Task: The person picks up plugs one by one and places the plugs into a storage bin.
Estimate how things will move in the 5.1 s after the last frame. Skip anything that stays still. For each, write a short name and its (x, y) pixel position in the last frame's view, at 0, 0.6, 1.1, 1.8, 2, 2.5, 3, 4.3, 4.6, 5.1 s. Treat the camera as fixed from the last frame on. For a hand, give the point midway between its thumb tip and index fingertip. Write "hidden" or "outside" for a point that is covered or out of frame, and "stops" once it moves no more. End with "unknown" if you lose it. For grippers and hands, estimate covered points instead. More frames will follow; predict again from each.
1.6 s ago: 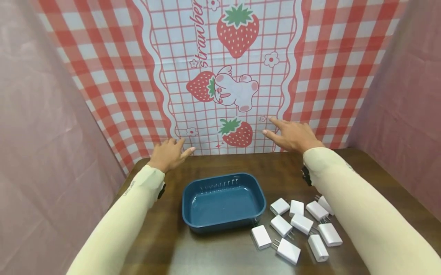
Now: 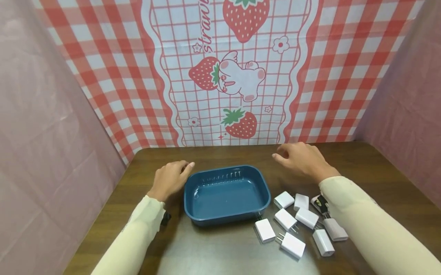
white charger plug: (307, 218) (307, 218) (307, 218) (307, 218) (306, 217) (306, 217) (303, 204) (262, 186) (252, 186) (235, 191)
left hand: (196, 165) (196, 174) (194, 183) stops
right hand: (278, 155) (286, 170) (296, 187) (308, 210) (308, 214) (306, 215) (302, 204) (263, 186) (253, 185) (236, 190)

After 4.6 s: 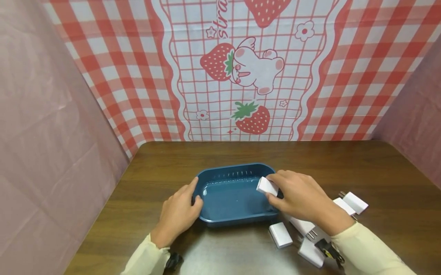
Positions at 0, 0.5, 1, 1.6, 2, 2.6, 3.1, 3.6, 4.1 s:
white charger plug: (267, 187) (248, 192) (240, 198) (227, 199) (222, 201) stops
right hand: (270, 187) (251, 191) (244, 197) (231, 199) (227, 201) (223, 200) (231, 195) (252, 190) (285, 194)

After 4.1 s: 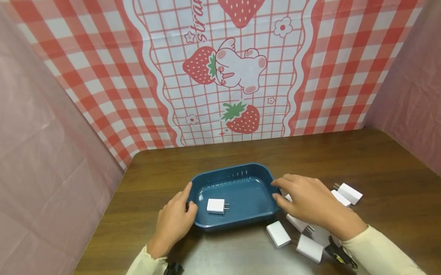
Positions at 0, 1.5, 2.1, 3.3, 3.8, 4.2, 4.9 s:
white charger plug: (350, 193) (347, 190) (349, 192) (352, 191) (350, 184) (336, 179) (310, 179)
right hand: (276, 192) (347, 191) (354, 193) (358, 193) (355, 184) (343, 180) (320, 180)

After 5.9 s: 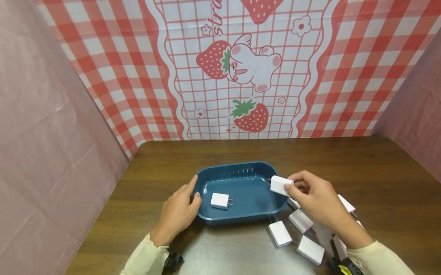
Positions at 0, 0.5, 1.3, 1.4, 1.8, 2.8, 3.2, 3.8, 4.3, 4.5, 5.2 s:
white charger plug: (281, 186) (252, 194) (222, 209) (221, 210) (224, 210) (233, 212) stops
right hand: (289, 183) (257, 189) (228, 201) (227, 203) (228, 203) (253, 194) (266, 197) (289, 208) (312, 224) (318, 231) (320, 236)

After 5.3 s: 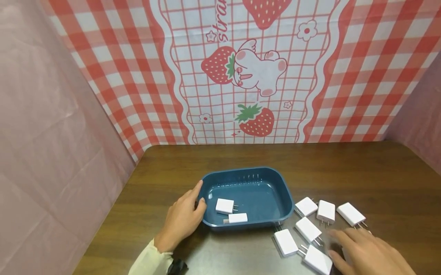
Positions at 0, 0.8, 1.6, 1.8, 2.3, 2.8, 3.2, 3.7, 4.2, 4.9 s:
white charger plug: hidden (352, 255) (347, 258) (346, 257) (348, 246) (337, 229) (329, 220) (318, 204) (301, 199) (280, 189)
right hand: (328, 246) (344, 251) (343, 256) (343, 255) (346, 241) (340, 227) (334, 217) (321, 202) (307, 198) (285, 189)

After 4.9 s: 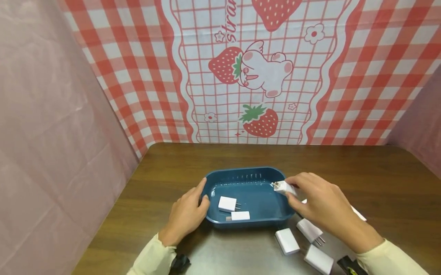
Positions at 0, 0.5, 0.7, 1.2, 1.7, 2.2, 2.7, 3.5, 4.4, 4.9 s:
white charger plug: (285, 188) (270, 182) (266, 182) (259, 183) (259, 184) (258, 183) (258, 191) stops
right hand: (289, 189) (274, 183) (270, 183) (264, 184) (264, 184) (264, 184) (263, 188) (282, 184) (317, 194) (325, 200)

